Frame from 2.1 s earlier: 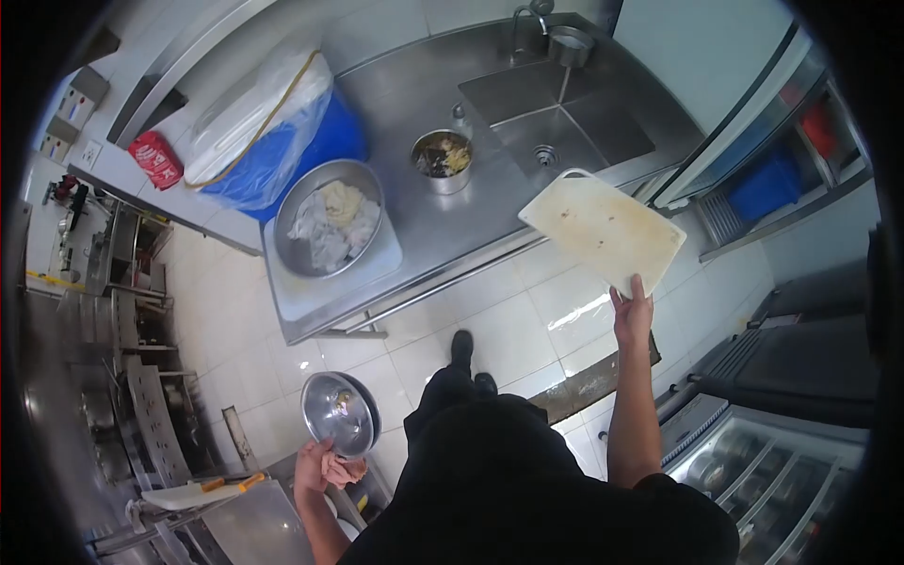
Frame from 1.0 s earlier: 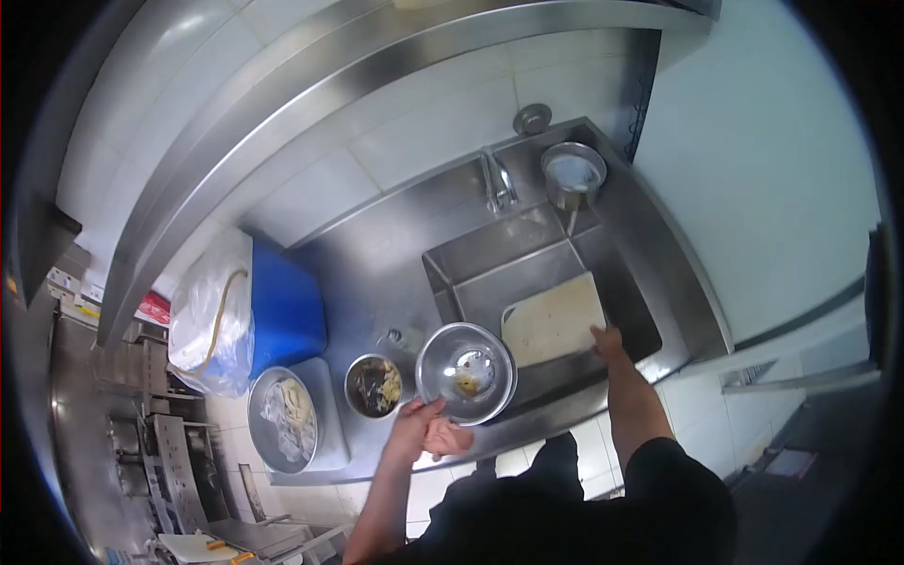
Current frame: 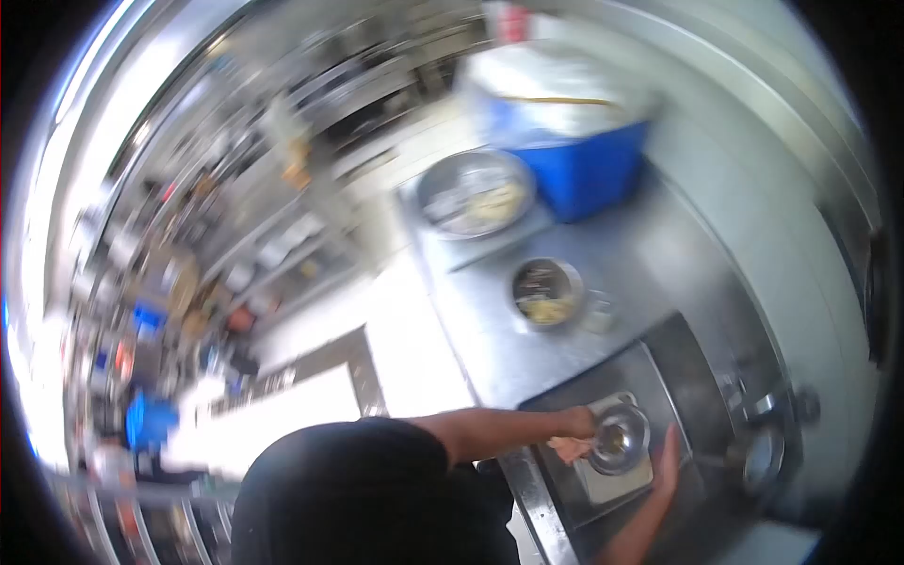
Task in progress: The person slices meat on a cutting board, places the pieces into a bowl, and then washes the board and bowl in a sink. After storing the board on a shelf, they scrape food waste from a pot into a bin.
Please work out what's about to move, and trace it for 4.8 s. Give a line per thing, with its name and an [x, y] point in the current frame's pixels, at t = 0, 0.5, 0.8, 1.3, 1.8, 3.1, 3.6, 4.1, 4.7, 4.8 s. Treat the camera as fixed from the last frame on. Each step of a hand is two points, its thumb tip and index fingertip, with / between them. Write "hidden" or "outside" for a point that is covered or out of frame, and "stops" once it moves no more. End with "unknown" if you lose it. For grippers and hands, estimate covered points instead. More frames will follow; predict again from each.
small steel bowl: [617, 439] [594, 450] hidden hidden hidden hidden [589, 465] [589, 465] [599, 465] [612, 458]
pink cloth: [569, 448] [425, 383] [308, 291] [208, 219] [231, 235] [216, 243] hidden hidden hidden hidden
left hand: [581, 436]/[580, 434] [455, 355]/[444, 373] [305, 275]/[313, 283] [204, 213]/[205, 218] [233, 234]/[224, 233] [227, 227]/[217, 231] [353, 304]/[352, 273] [569, 450]/[590, 425] [602, 446]/[599, 438] [612, 435]/[616, 430]
right hand: [671, 427]/[671, 427] [596, 472]/[603, 472] [522, 356]/[525, 362] [387, 262]/[391, 267] [332, 250]/[337, 253] [445, 354]/[441, 361] [460, 537]/[463, 539] [711, 422]/[738, 419] [760, 459]/[772, 448] [755, 463]/[765, 449]

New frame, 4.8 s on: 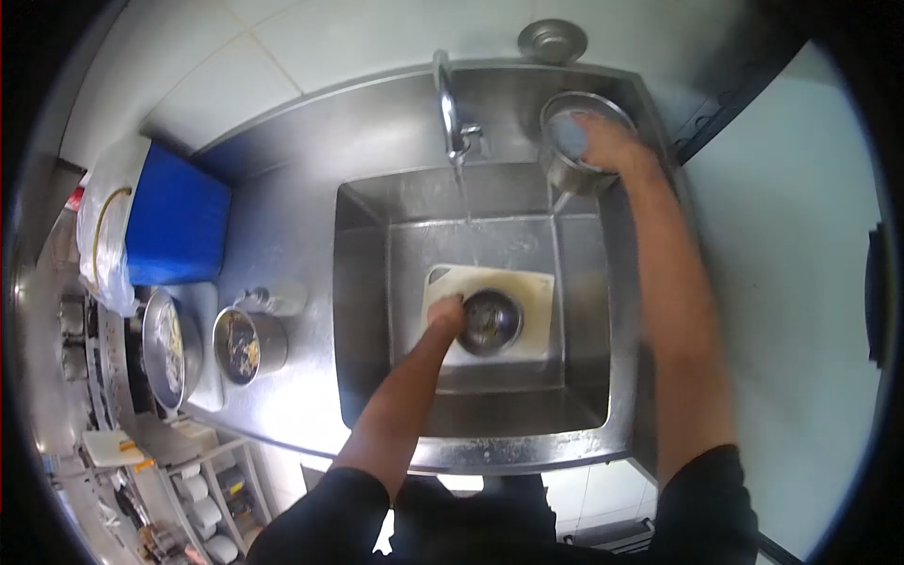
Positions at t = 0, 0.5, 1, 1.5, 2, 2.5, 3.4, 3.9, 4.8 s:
small steel bowl: [487, 322] [479, 265] [482, 273] [471, 289] [449, 288] [448, 293] [433, 224] [470, 248] [443, 260]
blue-grey sponge: [568, 134] [598, 88] [474, 258] [437, 276] [427, 322] [473, 317] [533, 358] stops
left hand: [460, 311]/[460, 302] [456, 260]/[456, 234] [463, 257]/[463, 254] [439, 272]/[441, 275] [453, 331]/[452, 334] [445, 300]/[447, 309] [407, 219]/[414, 214] [440, 236]/[444, 224] [432, 227]/[453, 238]
right hand: [589, 144]/[580, 122] [599, 106]/[618, 99] [471, 265]/[483, 258] [439, 291]/[445, 276] [433, 334]/[423, 312] [479, 305]/[484, 299] [456, 218]/[470, 219] [481, 233]/[480, 223] [445, 283]/[436, 247]

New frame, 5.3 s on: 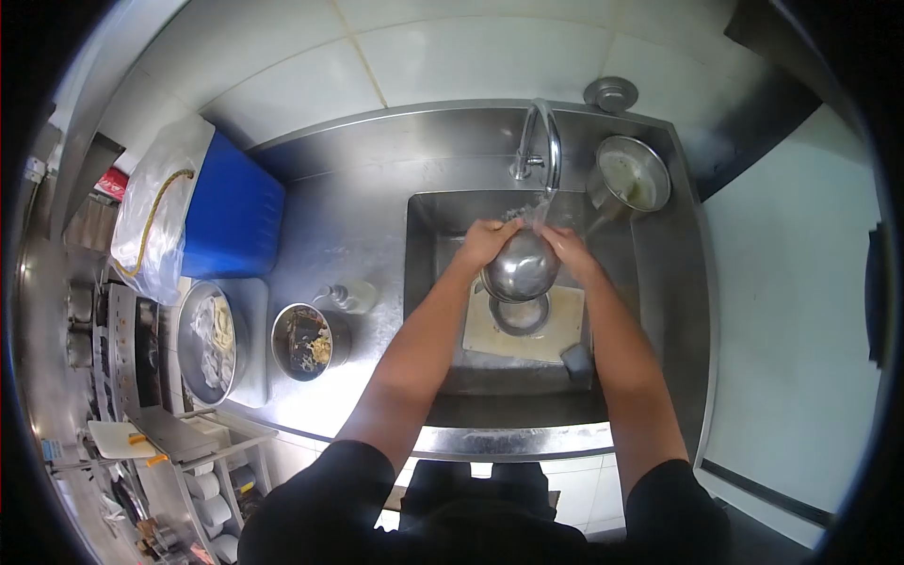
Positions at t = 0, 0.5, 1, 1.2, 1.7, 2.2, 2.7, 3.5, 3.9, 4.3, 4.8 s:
small steel bowl: [520, 266] [531, 254] [536, 263] [542, 267] [516, 247] [490, 295] [371, 223] [359, 229] stops
small steel bowl: [518, 307] [518, 307] [518, 307] [518, 307] [518, 307] [518, 307] [519, 305] [528, 263] [531, 256] [539, 267] [558, 262]
blue-grey sponge: [578, 362] [578, 362] [578, 362] [578, 362] [578, 362] [578, 362] [578, 362] [578, 362] [578, 362] [574, 357] [569, 253]
left hand: [520, 227]/[512, 239] [529, 246]/[513, 230] [543, 235]/[536, 247] [528, 254]/[530, 243] [492, 239]/[494, 230] [491, 279]/[501, 269] [389, 238]/[407, 235] [519, 248]/[509, 221] [511, 237]/[506, 235] [516, 253]/[518, 251] [534, 246]/[542, 251]
right hand: [537, 223]/[532, 236] [561, 247]/[547, 244] [536, 273]/[540, 276] [545, 267]/[549, 255] [540, 233]/[546, 227] [523, 306]/[510, 268] [536, 314]/[541, 315] [550, 250]/[548, 242] [573, 240]/[580, 230] [567, 365]/[582, 352] [566, 263]/[583, 245]

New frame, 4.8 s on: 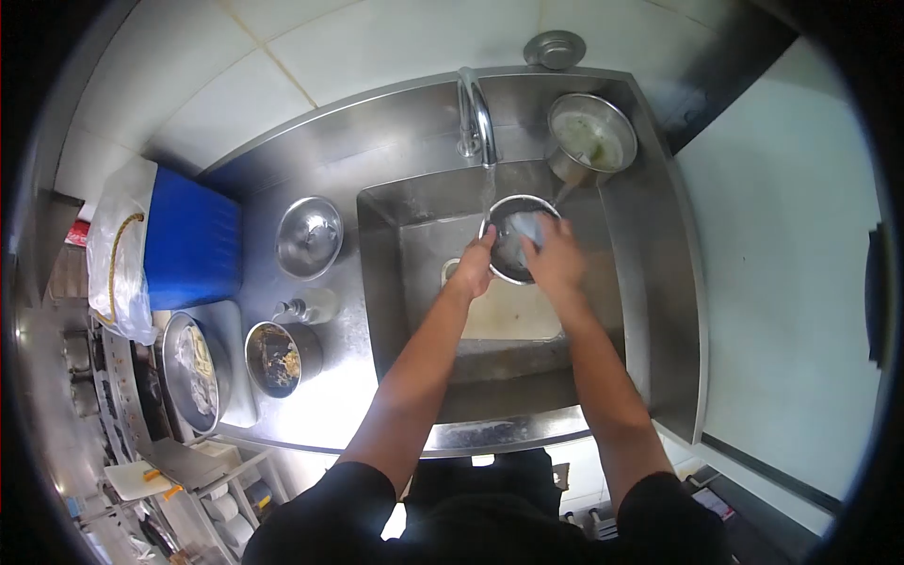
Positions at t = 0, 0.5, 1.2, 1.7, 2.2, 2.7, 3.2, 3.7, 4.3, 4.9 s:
small steel bowl: [521, 239] [493, 277] [480, 281] [477, 277] [498, 238] [463, 215] [495, 218] [498, 246] [319, 216] [303, 240]
blue-grey sponge: [525, 230] [510, 265] [468, 305] [512, 305] [546, 316] [546, 316] [546, 316] [546, 316] [548, 307] [567, 198]
left hand: [492, 225]/[503, 229] [471, 260]/[468, 266] [477, 316]/[481, 315] [467, 285]/[460, 281] [486, 232]/[493, 211] [446, 221]/[456, 211] [481, 201]/[477, 188] [468, 274]/[457, 255] [310, 249]/[316, 252] [446, 284]/[436, 286]
right hand: [528, 240]/[544, 218] [502, 268]/[499, 256] [473, 309]/[468, 289] [516, 294]/[506, 293] [500, 234]/[492, 202] [489, 207]/[485, 184] [505, 206]/[503, 194] [506, 268]/[503, 269] [539, 321]/[563, 299] [566, 210]/[586, 182]

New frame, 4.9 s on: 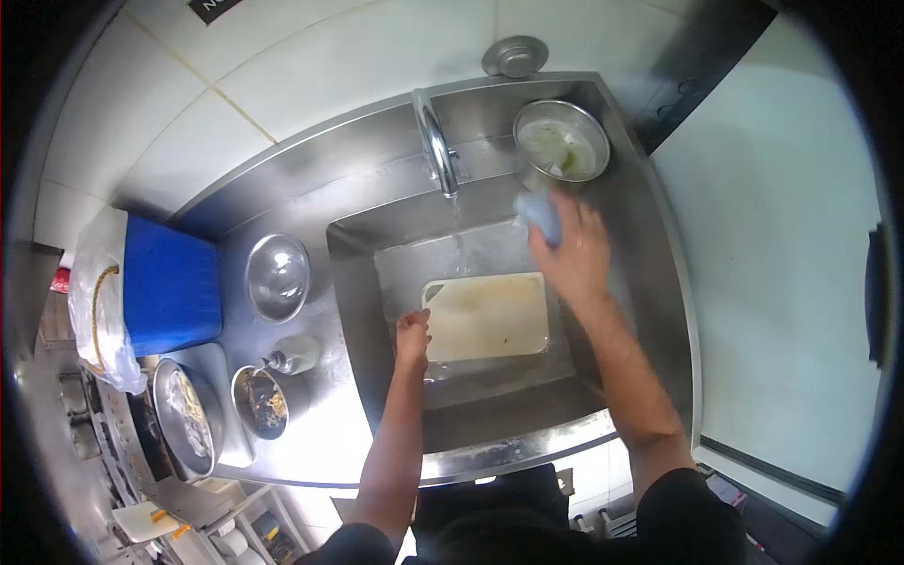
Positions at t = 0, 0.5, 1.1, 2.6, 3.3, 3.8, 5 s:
blue-grey sponge: [538, 216] [544, 131] [528, 274] [530, 280] [540, 310] [535, 322] [456, 362]
left hand: [425, 311]/[415, 313] [445, 335]/[423, 334] [464, 354]/[433, 310] [466, 353]/[435, 309] unknown
right hand: [538, 229]/[557, 197] [552, 135]/[565, 121] [517, 279]/[526, 269] [522, 289]/[518, 268] [533, 317]/[535, 304] [528, 333]/[537, 318] [453, 358]/[448, 348]

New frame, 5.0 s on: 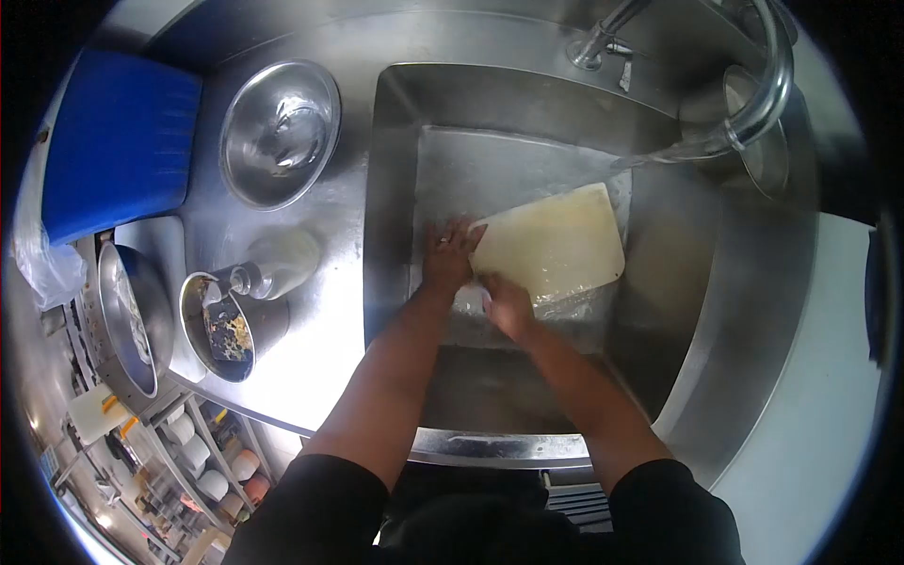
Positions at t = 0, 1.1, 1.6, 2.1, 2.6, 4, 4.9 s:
white plastic cutting board: [540, 254] [551, 248] [579, 240] [587, 199] [577, 215] [447, 500] [450, 421]
blue-grey sponge: [483, 297] [698, 257] [757, 135] stops
left hand: [474, 287]/[481, 227] [494, 245]/[469, 224] [576, 185]/[560, 176] [614, 142]/[610, 140] [632, 103]/[628, 123] [411, 495]/[424, 470] [421, 450]/[426, 427]
right hand: [486, 295]/[483, 280] [705, 259]/[724, 237] [707, 146]/[711, 133] [676, 144]/[661, 134] [641, 137]/[623, 126] [430, 274]/[444, 251] [664, 260]/[674, 216]

